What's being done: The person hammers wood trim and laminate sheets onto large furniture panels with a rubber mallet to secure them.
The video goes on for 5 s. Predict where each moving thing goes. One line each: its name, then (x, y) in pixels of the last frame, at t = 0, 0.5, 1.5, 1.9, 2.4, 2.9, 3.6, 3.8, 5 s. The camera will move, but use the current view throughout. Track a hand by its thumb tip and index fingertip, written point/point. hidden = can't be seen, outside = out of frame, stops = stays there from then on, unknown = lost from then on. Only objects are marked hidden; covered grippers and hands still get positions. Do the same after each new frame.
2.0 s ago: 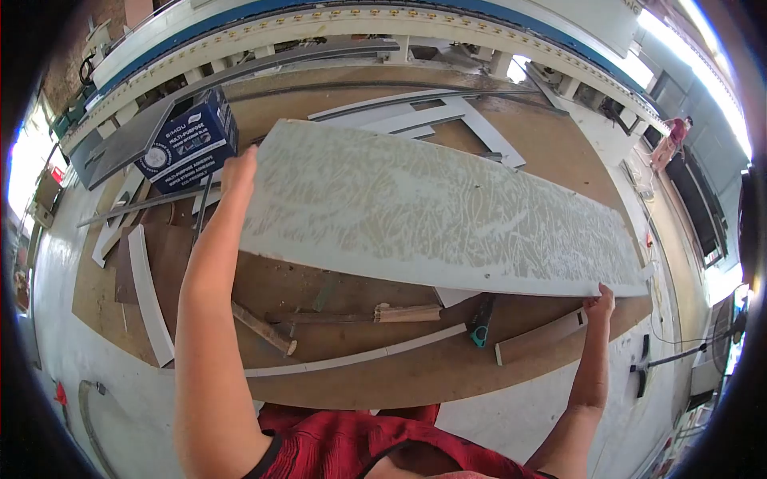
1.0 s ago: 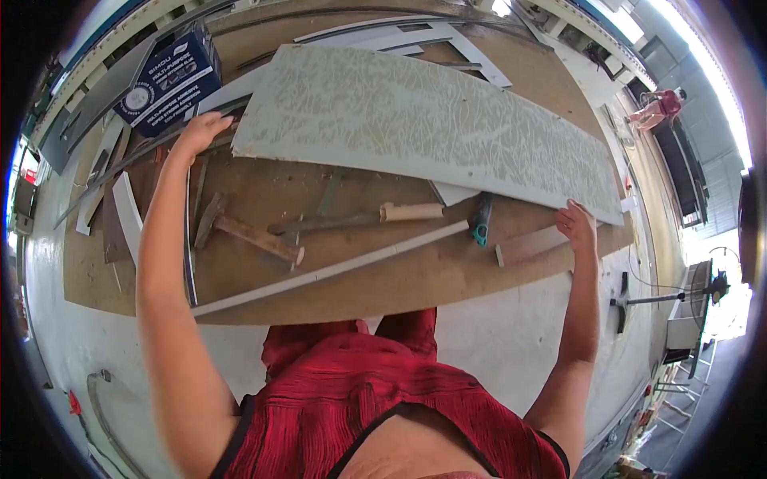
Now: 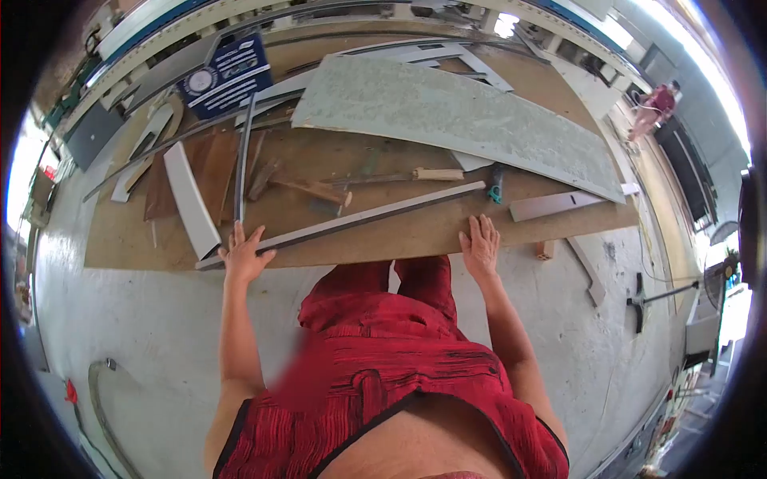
large pale green patterned panel: (461, 114) (461, 114) (440, 93) (430, 69) (447, 80) (475, 110) (466, 123) stops
rubber mallet with wooden handle: hidden hidden hidden (351, 94) (363, 120) (381, 160) (461, 212) (448, 218) (543, 245)
left hand: (273, 255)/(260, 227) (277, 250)/(258, 224) (303, 75)/(300, 77) (307, 37)/(308, 40) (299, 46)/(299, 49) (293, 86)/(293, 91) (390, 178)/(396, 200) (433, 215)/(449, 239) (508, 229)/(507, 208)
right hand: (463, 235)/(474, 218) (464, 236)/(475, 218) (418, 170)/(421, 166) (377, 106)/(381, 86) (347, 97)/(364, 80) (407, 156)/(416, 143) (492, 202)/(503, 186) (479, 199)/(488, 183) (521, 264)/(526, 260)

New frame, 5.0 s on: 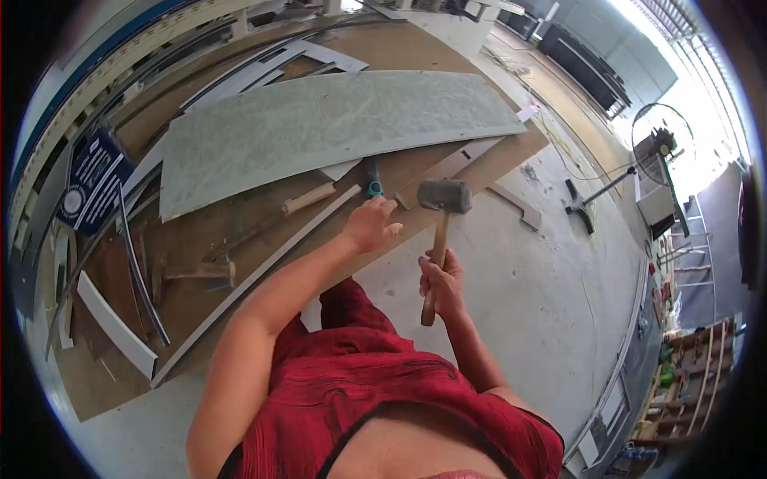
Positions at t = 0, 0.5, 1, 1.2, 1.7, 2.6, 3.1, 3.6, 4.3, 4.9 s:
rubber mallet with wooden handle: (440, 234) (483, 256) (501, 256) (511, 254) (522, 253) (541, 236) (490, 221) (422, 217) (385, 227) (299, 265)
long brown wood-grain trim strip: (463, 158) (464, 156) (495, 149) (501, 160) (504, 174) (527, 209) (424, 199) (327, 272) (287, 267) (283, 275)
left hand: (399, 227)/(390, 205) (421, 207)/(406, 185) (465, 196)/(457, 209) (482, 216)/(478, 230) (463, 221)/(485, 242) (504, 321)/(521, 333) (313, 270)/(327, 264) (221, 342)/(226, 337) (192, 331)/(193, 333) (208, 349)/(178, 335)
right hand: (424, 263)/(428, 255) (464, 277)/(469, 276) (484, 273)/(488, 272) (492, 272)/(494, 271) (504, 263)/(504, 262) (506, 319)/(498, 318) (478, 224)/(474, 221) (412, 230)/(411, 222) (375, 237)/(379, 228) (311, 297)/(304, 275)

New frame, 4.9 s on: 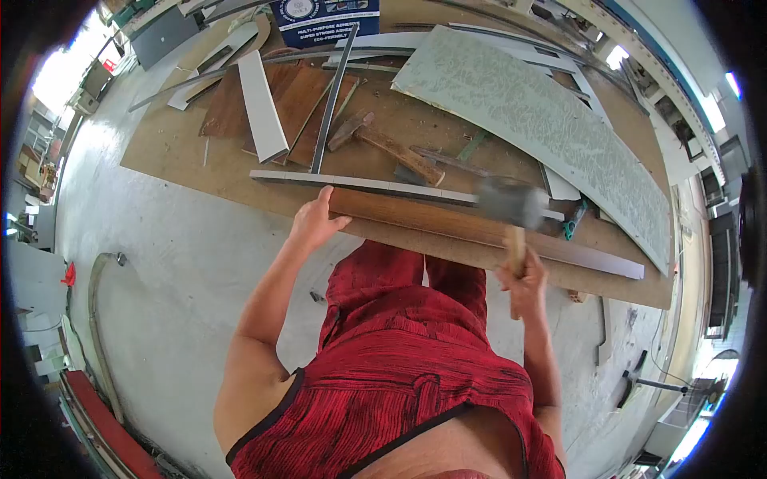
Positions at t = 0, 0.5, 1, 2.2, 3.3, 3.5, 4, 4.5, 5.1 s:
rubber mallet with wooden handle: (514, 237) (380, 221) (377, 219) (471, 240) (467, 240) (471, 240) (501, 247) (548, 273) (544, 271)
long brown wood-grain trim strip: (482, 230) (498, 231) (497, 229) (499, 236) stops
left hand: (343, 221)/(325, 187) (336, 219)/(330, 191) (336, 219)/(330, 192) (430, 224)/(429, 220) (430, 224)/(427, 220) (432, 225)/(429, 221) (455, 234)/(452, 233) (522, 243)/(518, 241) (521, 245)/(519, 241)
right hand: (498, 268)/(506, 247) (401, 251)/(396, 219) (397, 242)/(390, 216) (478, 272)/(482, 246) (476, 271)/(478, 245) (478, 272)/(481, 246) (502, 276)/(508, 252) (543, 297)/(552, 277) (541, 295)/(549, 276)

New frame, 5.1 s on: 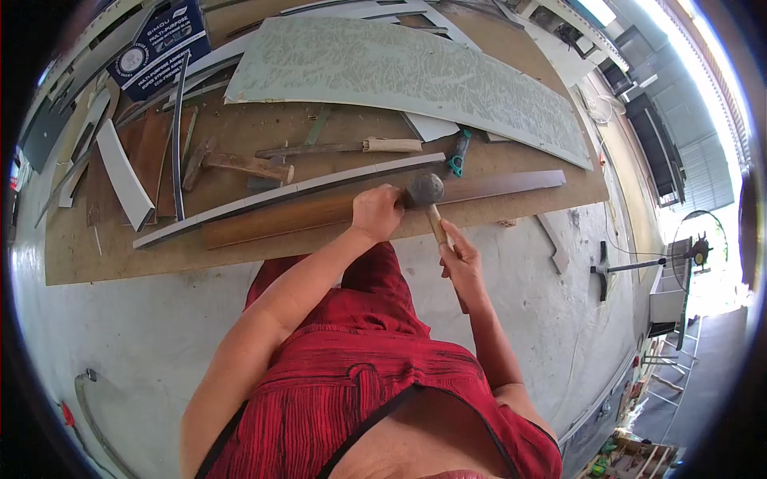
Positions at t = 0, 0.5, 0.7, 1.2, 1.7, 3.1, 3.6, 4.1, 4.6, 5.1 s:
rubber mallet with wooden handle: (436, 222) (446, 219) (445, 221) (462, 222) (438, 228) (436, 224) (467, 222) stops
long brown wood-grain trim strip: (404, 200) (404, 200) (404, 200) (395, 199) (349, 209) stops
left hand: (401, 204)/(397, 200) (400, 204)/(396, 201) (405, 205)/(401, 196) (397, 221)/(383, 195) (338, 231)/(327, 200) (396, 207)/(393, 203) (416, 205)/(413, 205) (440, 200)/(437, 198) stops
right hand: (443, 247)/(445, 224) (451, 246)/(454, 223) (450, 247)/(453, 225) (463, 251)/(469, 227) (442, 257)/(445, 232) (441, 255)/(445, 230) (467, 247)/(473, 227) stops

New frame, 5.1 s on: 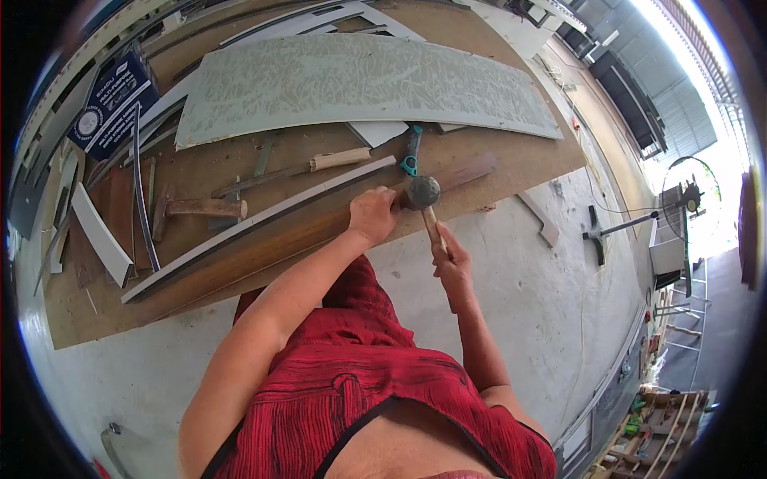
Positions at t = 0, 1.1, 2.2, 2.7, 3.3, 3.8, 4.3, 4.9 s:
rubber mallet with wooden handle: (431, 224) (430, 225) (482, 200) (480, 202) (480, 203) (481, 202) (479, 204) (497, 202)
left hand: (397, 206)/(392, 202) (397, 206)/(394, 201) (455, 182)/(452, 178) (455, 182)/(452, 179) (455, 182)/(451, 179) (457, 180)/(451, 180) (455, 183)/(452, 179) (463, 180)/(459, 179)
right hand: (435, 246)/(439, 226) (432, 250)/(437, 230) (483, 221)/(488, 203) (481, 220)/(486, 204) (481, 221)/(485, 205) (484, 220)/(487, 204) (480, 222)/(485, 206) (498, 214)/(500, 204)

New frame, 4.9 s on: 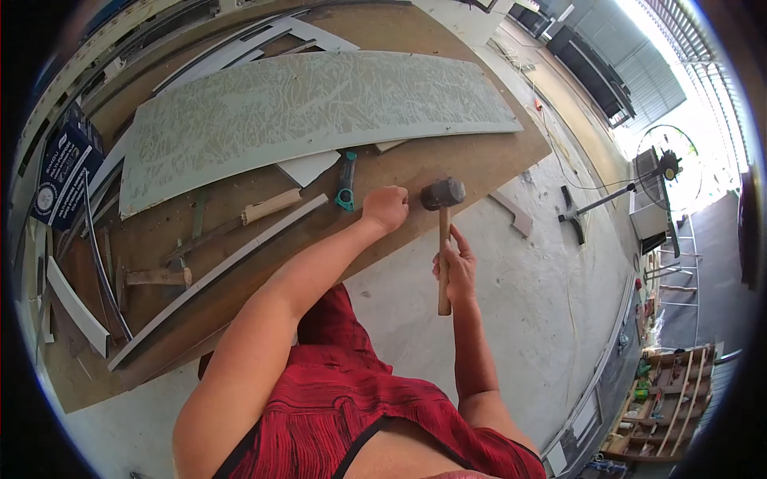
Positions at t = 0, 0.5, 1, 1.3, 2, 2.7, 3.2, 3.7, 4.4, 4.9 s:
rubber mallet with wooden handle: (445, 226) (460, 201) (458, 203) (457, 204) (453, 206) (443, 217) (415, 232) (407, 237) (334, 278) (297, 299)
left hand: (406, 205)/(402, 205) (431, 184)/(429, 183) (431, 184)/(429, 182) (432, 187)/(428, 182) (324, 274)/(323, 247) (179, 345)/(160, 334) (177, 343)/(161, 333) (176, 341)/(161, 335) (165, 338)/(162, 340) (164, 338)/(159, 338)
right hand: (446, 241)/(450, 227) (460, 217)/(466, 204) (459, 218)/(463, 203) (457, 221)/(462, 204) (456, 221)/(460, 202) (444, 233)/(449, 215) (420, 246)/(423, 227) (408, 258)/(413, 234) (345, 301)/(344, 274) (312, 319)/(306, 292)

